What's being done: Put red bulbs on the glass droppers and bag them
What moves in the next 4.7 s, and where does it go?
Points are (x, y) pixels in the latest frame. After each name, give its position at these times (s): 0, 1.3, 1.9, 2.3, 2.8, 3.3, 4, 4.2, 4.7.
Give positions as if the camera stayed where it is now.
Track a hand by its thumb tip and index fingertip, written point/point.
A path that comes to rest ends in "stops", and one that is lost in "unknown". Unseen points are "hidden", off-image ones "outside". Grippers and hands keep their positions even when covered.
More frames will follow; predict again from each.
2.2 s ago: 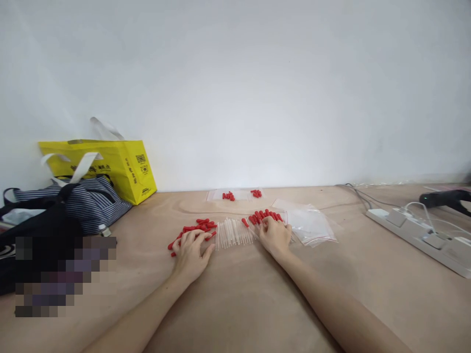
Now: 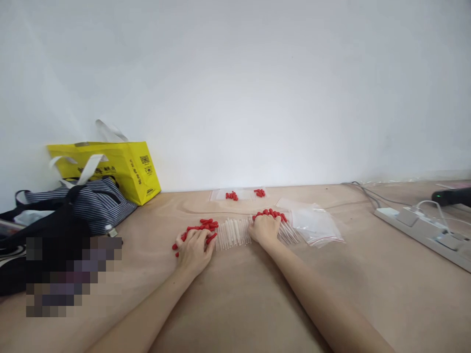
red rubber bulb: (211, 236) (228, 260) (232, 270) (234, 268) (232, 262) (262, 220) (260, 220) hidden hidden
clear glass dropper tube: hidden (245, 259) (246, 267) (246, 267) (246, 265) (269, 230) hidden hidden hidden
red rubber bulb: hidden hidden hidden hidden hidden hidden (196, 242) (196, 242) (208, 242)
left hand: (212, 238)/(212, 240) (232, 259)/(236, 262) (237, 269)/(238, 275) (238, 269)/(240, 274) (233, 261)/(236, 262) (203, 247)/(201, 241) (199, 245)/(199, 244) (198, 243)/(197, 244) (202, 246)/(209, 237)
right hand: (254, 222)/(257, 226) (259, 265)/(242, 262) (258, 269)/(247, 272) (254, 269)/(246, 274) (253, 268)/(247, 267) (271, 227)/(268, 222) (264, 227)/(264, 224) (258, 228)/(258, 230) (259, 225)/(259, 227)

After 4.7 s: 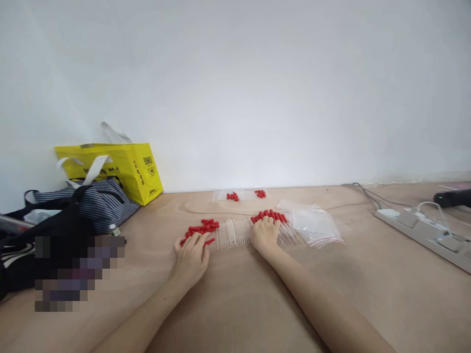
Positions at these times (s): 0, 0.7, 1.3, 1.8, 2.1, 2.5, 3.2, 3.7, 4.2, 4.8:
red rubber bulb: (210, 241) (228, 255) (227, 255) (232, 266) (233, 269) (232, 255) (251, 219) stops
clear glass dropper tube: hidden (247, 254) (243, 258) (246, 265) (246, 268) (246, 260) (255, 229) (256, 233) hidden hidden
left hand: (204, 245)/(211, 236) (227, 255)/(231, 257) (229, 255)/(233, 255) (233, 266)/(237, 272) (234, 269)/(237, 276) (229, 257)/(236, 249) (199, 248)/(197, 247) (191, 249)/(198, 246) stops
right hand: (260, 225)/(259, 227) (262, 262)/(245, 255) (254, 266)/(239, 260) (261, 270)/(246, 267) (255, 269)/(244, 273) (251, 262)/(249, 266) (254, 229)/(253, 230) (262, 225)/(261, 228) (255, 227)/(254, 230) (254, 229)/(255, 233)

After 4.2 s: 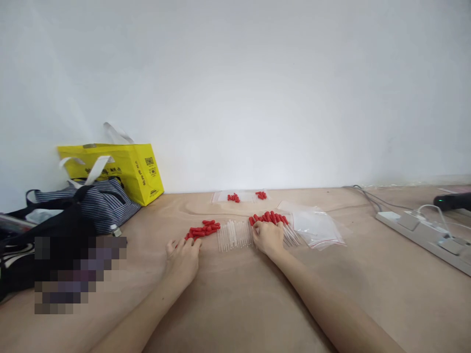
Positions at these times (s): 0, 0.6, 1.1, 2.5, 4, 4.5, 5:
red rubber bulb: hidden hidden (216, 250) (238, 266) (251, 223) stops
clear glass dropper tube: hidden hidden hidden (250, 266) (255, 234) hidden hidden
left hand: (192, 249)/(200, 248) (191, 250)/(198, 248) (211, 251)/(219, 243) (240, 268)/(241, 273) (208, 246)/(210, 237) (208, 244)/(208, 238) (213, 229)/(217, 225)
right hand: (256, 228)/(255, 231) (255, 230)/(256, 234) (255, 226)/(257, 228) (268, 272)/(253, 272) (258, 236)/(255, 233) (252, 230)/(251, 230) (253, 227)/(251, 229)

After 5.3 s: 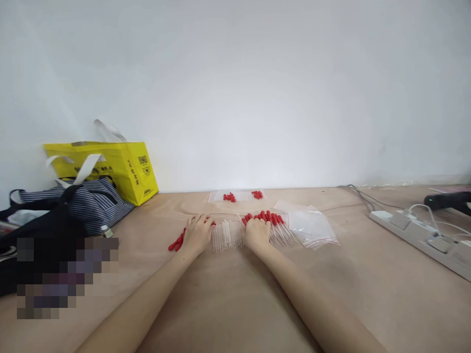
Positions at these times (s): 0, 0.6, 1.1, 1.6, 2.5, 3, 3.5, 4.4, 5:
red rubber bulb: (244, 221) (244, 221) (244, 221) (244, 221) (244, 221) (244, 221) (244, 221) (243, 222) (227, 263)
clear glass dropper tube: hidden (251, 236) (251, 236) (251, 236) (251, 236) (251, 236) (251, 236) (246, 250) (242, 262)
red rubber bulb: (213, 225) (221, 265) (225, 261) (225, 259) (227, 274) (227, 265) (261, 215) hidden hidden
clear glass dropper tube: hidden (250, 261) (247, 256) (243, 260) (242, 272) (241, 268) hidden hidden hidden
left hand: (213, 224)/(214, 225) (225, 265)/(228, 261) (226, 263)/(228, 263) (227, 261)/(232, 260) (231, 274)/(233, 280) (229, 268)/(233, 269) (222, 263)/(227, 251) (222, 263)/(227, 254) (230, 263)/(233, 261)
right hand: (247, 227)/(250, 228) (255, 267)/(259, 259) (254, 257)/(252, 261) (247, 266)/(243, 269) (250, 274)/(242, 278) (244, 273)/(240, 274) (262, 224)/(260, 224) (255, 232)/(255, 232) (248, 264)/(242, 266)

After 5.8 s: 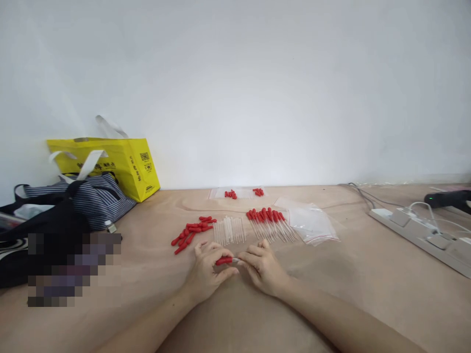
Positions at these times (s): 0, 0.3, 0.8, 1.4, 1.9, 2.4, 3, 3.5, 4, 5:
red rubber bulb: (224, 261) (224, 253) (249, 223) (244, 218) stops
clear glass dropper tube: (239, 260) (240, 256) (253, 232) hidden hidden (250, 231) (250, 231) (250, 231) (250, 231) hidden
red rubber bulb: hidden hidden hidden (188, 238) (196, 239) (226, 252) (228, 255) (229, 262) (229, 261) (239, 222)
clear glass dropper tube: hidden hidden hidden hidden hidden (254, 248) (245, 258) (245, 262) (241, 261) (248, 234)
left hand: (237, 267)/(232, 262) (228, 256)/(230, 256) (201, 238)/(200, 230) (191, 239)/(188, 238) (193, 241)/(192, 243) (225, 255)/(231, 255) (231, 257)/(233, 259) (233, 262)/(234, 267) (233, 262)/(236, 266) (212, 259)/(209, 237)
right hand: (243, 261)/(236, 264) (248, 261)/(239, 257) (252, 228)/(253, 227) (245, 225)/(247, 227) (244, 225)/(248, 227) (263, 255)/(252, 251) (249, 265)/(239, 261) (251, 266)/(239, 263) (246, 263)/(235, 263) (254, 239)/(250, 239)

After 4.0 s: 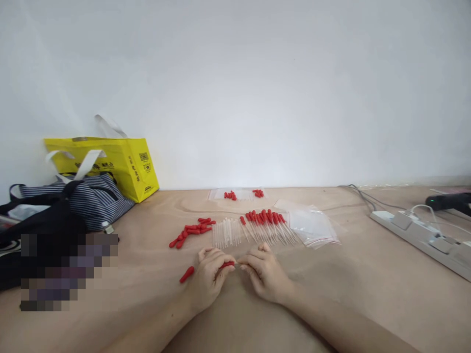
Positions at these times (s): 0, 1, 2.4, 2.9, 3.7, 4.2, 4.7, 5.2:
red rubber bulb: (229, 264) (239, 224) hidden hidden hidden hidden hidden hidden
clear glass dropper tube: (241, 265) (249, 237) hidden hidden hidden hidden hidden hidden
red rubber bulb: (187, 275) hidden (208, 252) (221, 252) (223, 252) (225, 258) (229, 269) (229, 264)
clear glass dropper tube: hidden hidden hidden (252, 249) (239, 258) (241, 260) (244, 266) (243, 265)
left hand: (233, 265)/(236, 269) (211, 262)/(209, 239) (209, 254)/(212, 255) (227, 258)/(227, 250) (231, 251)/(228, 248) (232, 257)/(232, 259) (234, 271)/(237, 273) (230, 264)/(233, 268)
right hand: (246, 267)/(235, 267) (255, 241)/(250, 241) (248, 229)/(249, 232) (262, 258)/(251, 251) (247, 269)/(240, 271) (253, 265)/(244, 271) (255, 269)/(247, 272) (251, 266)/(243, 264)

